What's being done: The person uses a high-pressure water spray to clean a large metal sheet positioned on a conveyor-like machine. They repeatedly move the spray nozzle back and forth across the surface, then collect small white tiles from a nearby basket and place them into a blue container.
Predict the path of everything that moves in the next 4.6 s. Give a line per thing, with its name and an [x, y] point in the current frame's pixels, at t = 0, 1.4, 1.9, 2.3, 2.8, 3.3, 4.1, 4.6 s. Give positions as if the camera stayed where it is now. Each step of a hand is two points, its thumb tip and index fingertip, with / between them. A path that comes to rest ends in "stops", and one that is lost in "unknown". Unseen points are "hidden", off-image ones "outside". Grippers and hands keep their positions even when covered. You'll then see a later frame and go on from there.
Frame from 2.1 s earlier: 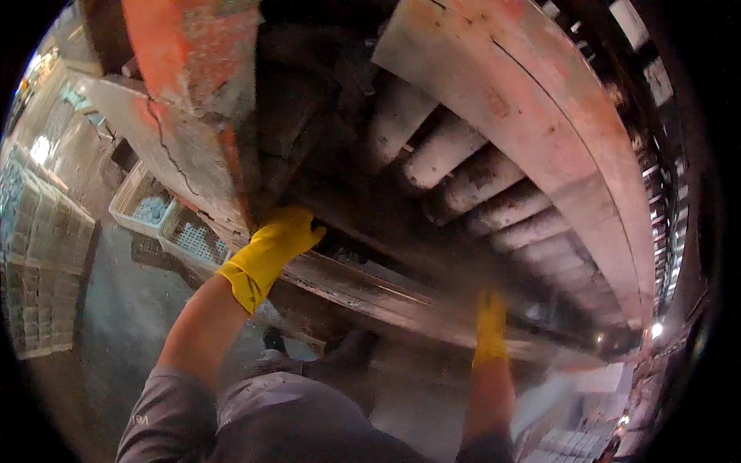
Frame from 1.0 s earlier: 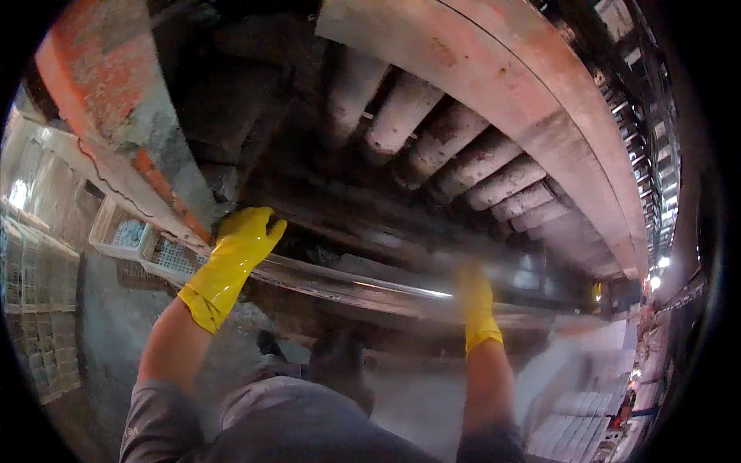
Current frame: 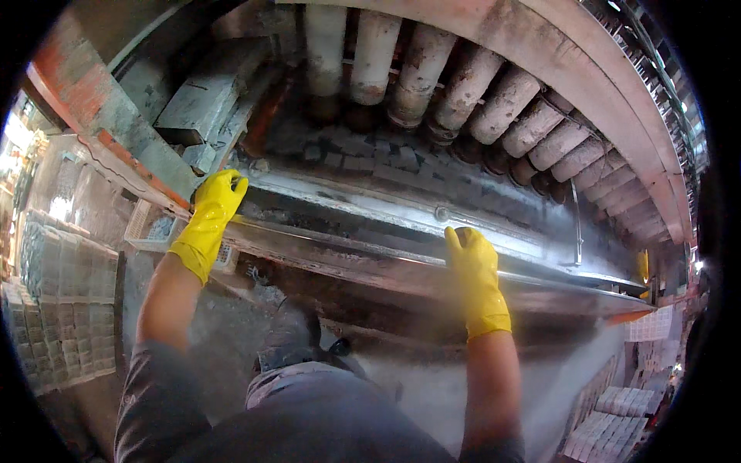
left hand: [245, 181]/[236, 177] [238, 180]/[233, 178] [230, 178]/[223, 176] [226, 179]/[220, 177] [229, 190]/[222, 186] [235, 185]/[227, 180] [236, 176]/[229, 172] [236, 188]/[227, 183]
right hand: [450, 231]/[460, 238] [421, 242]/[429, 258] [413, 244]/[419, 250] [417, 254]/[415, 249] unknown

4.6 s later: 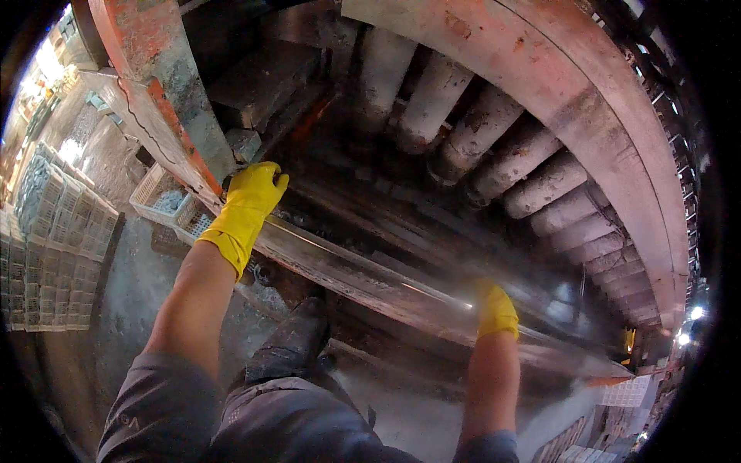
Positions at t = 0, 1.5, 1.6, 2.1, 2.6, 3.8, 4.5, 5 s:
left hand: [285, 177]/[275, 170] [283, 194]/[274, 189] [285, 195]/[275, 190] [282, 197]/[272, 190] [283, 195]/[273, 189] [289, 180]/[279, 175] [293, 170]/[282, 165] [296, 169]/[285, 163]

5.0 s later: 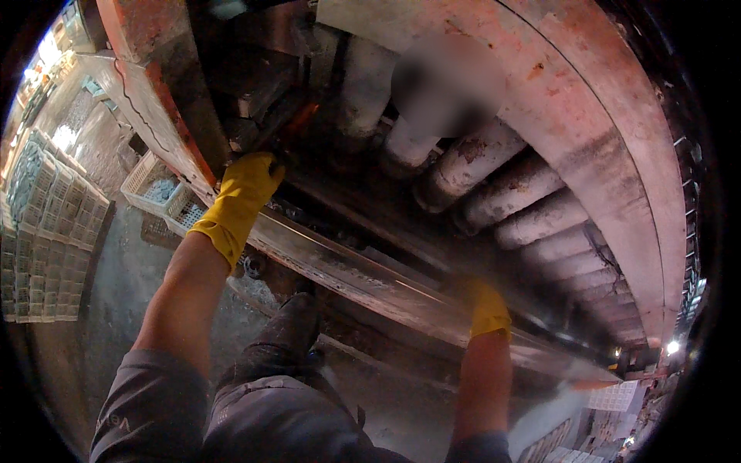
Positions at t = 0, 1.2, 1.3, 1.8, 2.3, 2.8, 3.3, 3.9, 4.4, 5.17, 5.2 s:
left hand: [282, 168]/[271, 161] [277, 180]/[268, 171] [280, 180]/[270, 172] [276, 189]/[265, 182] [266, 192]/[256, 184] [266, 190]/[255, 183] [268, 181]/[258, 174] [262, 178]/[253, 172] [262, 180]/[256, 177] [262, 178]/[254, 169] [260, 178]/[252, 168]

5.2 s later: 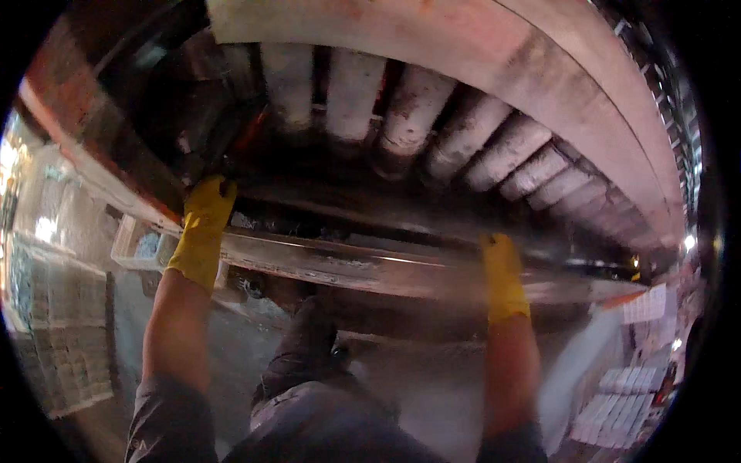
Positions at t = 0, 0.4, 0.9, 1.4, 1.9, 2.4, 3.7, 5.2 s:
left hand: [231, 184]/[221, 178] [238, 188]/[225, 181] [236, 201]/[225, 195] [232, 214]/[221, 208] [233, 223]/[223, 219] [232, 226]/[222, 222] [233, 216]/[223, 211] [239, 191]/[228, 188]
right hand: [484, 234]/[493, 238] [493, 239]/[497, 244] [491, 255]/[497, 262] [485, 267]/[490, 278] [478, 289]/[482, 298] [473, 295]/[478, 302] [479, 280]/[485, 289] [487, 244]/[498, 252]

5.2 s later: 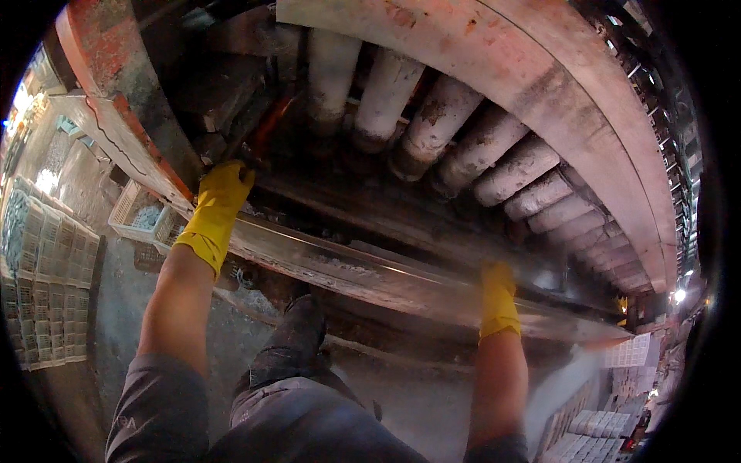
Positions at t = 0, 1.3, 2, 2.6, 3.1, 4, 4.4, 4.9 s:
left hand: [251, 172]/[240, 168] [276, 158]/[266, 156] [266, 157]/[255, 154] [270, 160]/[257, 158] [269, 162]/[257, 158] [269, 159]/[257, 157] [260, 155]/[249, 151] [243, 142]/[233, 139]
right hand: [483, 258]/[492, 268] [491, 247]/[497, 255] [492, 237]/[497, 250] [495, 246]/[499, 258] [495, 251]/[500, 262] [495, 243]/[499, 255] [491, 236]/[495, 247] [482, 222]/[486, 231]

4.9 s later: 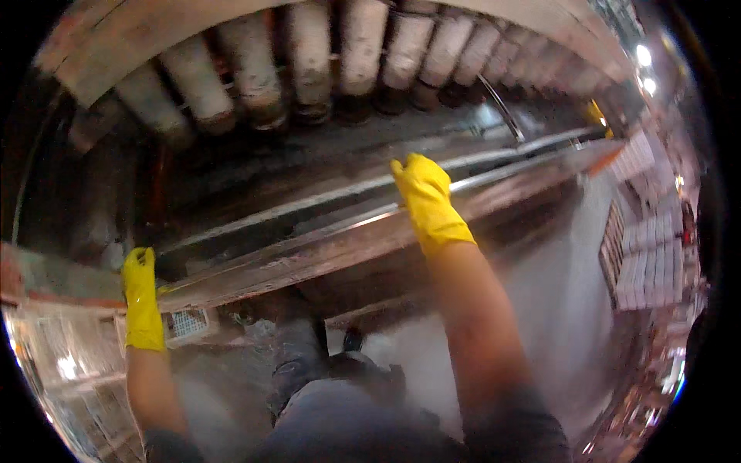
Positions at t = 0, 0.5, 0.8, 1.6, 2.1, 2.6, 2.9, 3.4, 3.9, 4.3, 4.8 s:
left hand: [148, 248]/[142, 250] [140, 244]/[133, 245] [139, 260]/[129, 260] [146, 231]/[147, 233] [149, 229]/[151, 235] [143, 234]/[143, 242] [144, 237]/[142, 245] [146, 240]/[142, 243] [160, 247]/[151, 246] [172, 250]/[164, 247] [168, 247]/[159, 245]
right hand: [394, 163]/[408, 164] [400, 155]/[412, 158] [382, 141]/[396, 144] [406, 148]/[417, 147] [415, 146]/[428, 160] [415, 153]/[430, 171] [404, 162]/[422, 177] [398, 173]/[414, 179] [413, 175]/[426, 187] [428, 175]/[436, 183] [410, 159]/[421, 170]

